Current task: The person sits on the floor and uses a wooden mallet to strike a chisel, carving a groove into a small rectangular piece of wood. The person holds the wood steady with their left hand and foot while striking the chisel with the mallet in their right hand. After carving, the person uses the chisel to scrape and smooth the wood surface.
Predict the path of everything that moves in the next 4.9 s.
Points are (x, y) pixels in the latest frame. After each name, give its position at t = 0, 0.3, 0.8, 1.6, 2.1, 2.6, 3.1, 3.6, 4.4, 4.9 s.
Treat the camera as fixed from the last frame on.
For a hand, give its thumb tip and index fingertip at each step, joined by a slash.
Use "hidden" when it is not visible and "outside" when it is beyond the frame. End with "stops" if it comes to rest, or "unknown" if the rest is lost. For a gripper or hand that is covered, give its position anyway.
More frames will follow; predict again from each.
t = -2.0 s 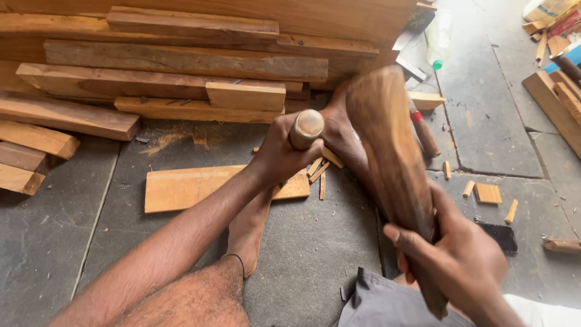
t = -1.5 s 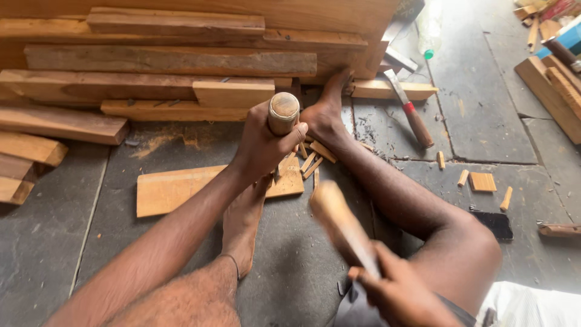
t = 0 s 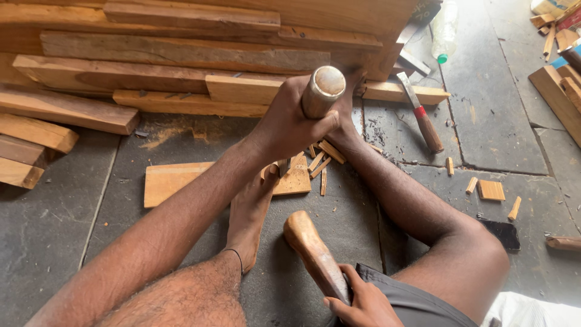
wooden mallet: (318, 259) (355, 246) (323, 260) (313, 263) (313, 263) (313, 256) (427, 219) (508, 261) (382, 152) (327, 270)
wide chisel with metal-ringed wooden handle: (309, 114) (309, 107) (319, 132) (285, 101) (312, 135) (290, 106) (291, 108) (293, 103) (293, 122) (292, 122)
left hand: (329, 116)/(327, 110) (331, 106)/(329, 101) (341, 138)/(339, 129) (312, 95)/(304, 99) (336, 138)/(337, 127) (318, 105)/(311, 103) (322, 109)/(317, 105) (321, 104)/(314, 99) (316, 121)/(308, 119) (320, 113)/(309, 119)
right hand: (329, 302)/(338, 263) (349, 288)/(359, 258) (320, 230)/(326, 203) (282, 179)/(278, 171) (289, 204)/(300, 173) (313, 296)/(327, 248) (406, 274)/(402, 239) (479, 286)/(450, 256) (379, 204)/(395, 159) (320, 263)/(321, 229)

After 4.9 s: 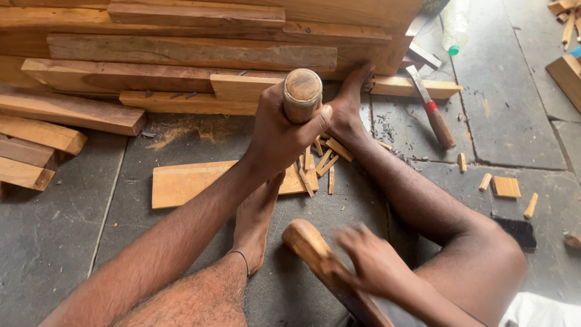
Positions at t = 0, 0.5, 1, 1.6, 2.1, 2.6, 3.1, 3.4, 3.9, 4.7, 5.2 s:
wooden mallet: (334, 272) (333, 259) (333, 259) (333, 259) (334, 259) (491, 216) (552, 309) (534, 303) (418, 120) (437, 139) (359, 247)
wide chisel with metal-ringed wooden handle: (300, 118) (295, 115) (313, 110) (320, 103) (292, 90) (331, 119) (292, 88) (298, 98) (311, 114) (307, 127) (295, 124)
left hand: (329, 109)/(317, 115) (327, 109)/(314, 112) (339, 108)/(329, 106) (344, 110)/(337, 103) (320, 84)/(310, 84) (353, 122)/(352, 113) (320, 84)/(312, 83) (326, 97)/(321, 91) (337, 121)/(332, 108) (330, 134)/(323, 128) (321, 122)/(309, 126)
right hand: (328, 263)/(330, 228) (293, 185)/(283, 172) (295, 181)/(287, 169) (313, 210)/(310, 189) (347, 299)/(349, 253) (418, 265)/(432, 212) (314, 103)/(329, 59) (303, 95)/(318, 50) (409, 170)/(422, 93) (428, 202)/(447, 129) (365, 273)/(369, 236)

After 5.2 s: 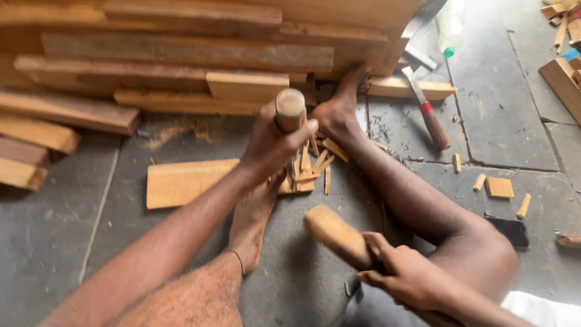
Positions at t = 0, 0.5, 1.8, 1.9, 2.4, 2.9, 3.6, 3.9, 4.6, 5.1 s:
wooden mallet: (354, 247) (335, 257) stops
wide chisel with metal-ringed wooden handle: (290, 129) (280, 100) (300, 102) (304, 101) (301, 103) (284, 95) (308, 133) (298, 111) (291, 104) (300, 115)
left hand: (315, 126)/(304, 131) (311, 94)/(298, 104) (330, 100)/(317, 102) (332, 100)/(319, 100) (330, 100)/(316, 103) (308, 83)/(302, 89) (340, 136)/(324, 131) (327, 113)/(313, 116) (322, 106)/(309, 110) (327, 120)/(315, 121)
right hand: (360, 274)/(363, 237) (291, 195)/(292, 174) (290, 184)/(282, 174) (290, 183)/(282, 173) (290, 183)/(282, 173) (290, 183)/(280, 172) (289, 181)/(281, 173) (287, 179)/(280, 172) (288, 182)/(280, 170) (287, 184)/(283, 171)

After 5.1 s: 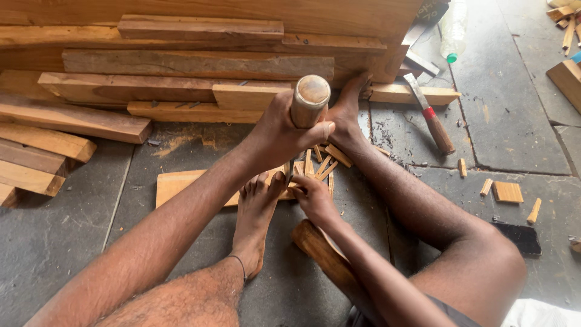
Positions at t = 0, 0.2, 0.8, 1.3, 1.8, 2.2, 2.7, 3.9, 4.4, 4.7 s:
wooden mallet: (336, 267) (336, 267) (383, 231) (441, 112) (374, 140) (379, 190) (302, 246) (285, 248) (459, 132) (501, 111)
wide chisel with metal-ringed wooden handle: (303, 120) (303, 115) (298, 118) (299, 128) (291, 141) (281, 129) outside (145, 132) (60, 5) (211, 12)
left hand: (330, 124)/(318, 126) (329, 121)/(317, 119) (328, 124)/(317, 120) (328, 135)/(316, 129) (321, 141)/(308, 139) (312, 118)/(300, 124) (259, 23)/outside (175, 158)/(180, 141) (182, 109)/(178, 102) (287, 88)/(277, 78)
right hand: (293, 188)/(289, 174) (314, 227)/(314, 208) (376, 271)/(383, 241) (415, 186)/(433, 120) (393, 218)/(412, 143) (381, 240)/(394, 190) (307, 254)/(315, 231) (299, 245)/(297, 217) (424, 174)/(475, 107) (497, 179)/(513, 121)

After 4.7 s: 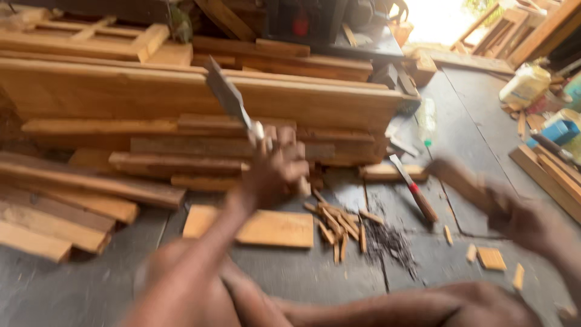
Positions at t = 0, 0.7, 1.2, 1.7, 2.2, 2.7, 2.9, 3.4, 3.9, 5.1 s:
wooden mallet: (472, 191) (468, 253) (469, 233) stops
wide chisel with metal-ringed wooden handle: (254, 132) (253, 218) (301, 244) (332, 225) (364, 237) (357, 231) (354, 230) (350, 229) (353, 235) (354, 231)
flat rectangular light wooden board: (250, 226) (250, 226) (250, 226) (244, 223) (245, 211) (250, 209) (252, 206) (246, 204) (237, 207) (253, 252)
left hand: (305, 179)/(298, 173) (280, 260)/(273, 261) (297, 289)/(303, 288) (252, 253)/(272, 221) (255, 229)/(263, 202) (265, 225)/(265, 208) (264, 221)/(265, 205) (256, 222)/(259, 206) (247, 222)/(255, 208) (230, 209)/(224, 198)
right hand: (485, 249)/(485, 198) (453, 244)/(474, 244) (312, 240)/(309, 231) (329, 219)/(330, 209) (364, 232)/(366, 227) (354, 223)/(356, 218) (351, 224)/(350, 219) (348, 226)/(346, 222) (350, 232)/(349, 227) (352, 230)/(354, 226)

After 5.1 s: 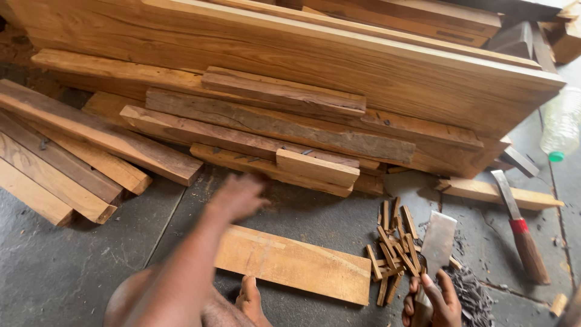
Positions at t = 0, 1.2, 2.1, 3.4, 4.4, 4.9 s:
wide chisel with metal-ringed wooden handle: (428, 277) (417, 277) (421, 286) (450, 316) (444, 313) (445, 313)
flat rectangular light wooden board: (286, 263) (280, 258) (271, 198) (257, 190) (252, 193) (261, 204)
left hand: (267, 204)/(263, 184) (264, 290)/(303, 240) (254, 216)/(279, 193) (241, 205)/(257, 182) (267, 220)/(285, 200) (293, 244)/(308, 214)
right hand: (426, 278)/(429, 268) (417, 280)/(415, 267) (419, 282)/(429, 272) (447, 314)/(457, 290) (442, 303)/(447, 287) (442, 301)/(448, 285)

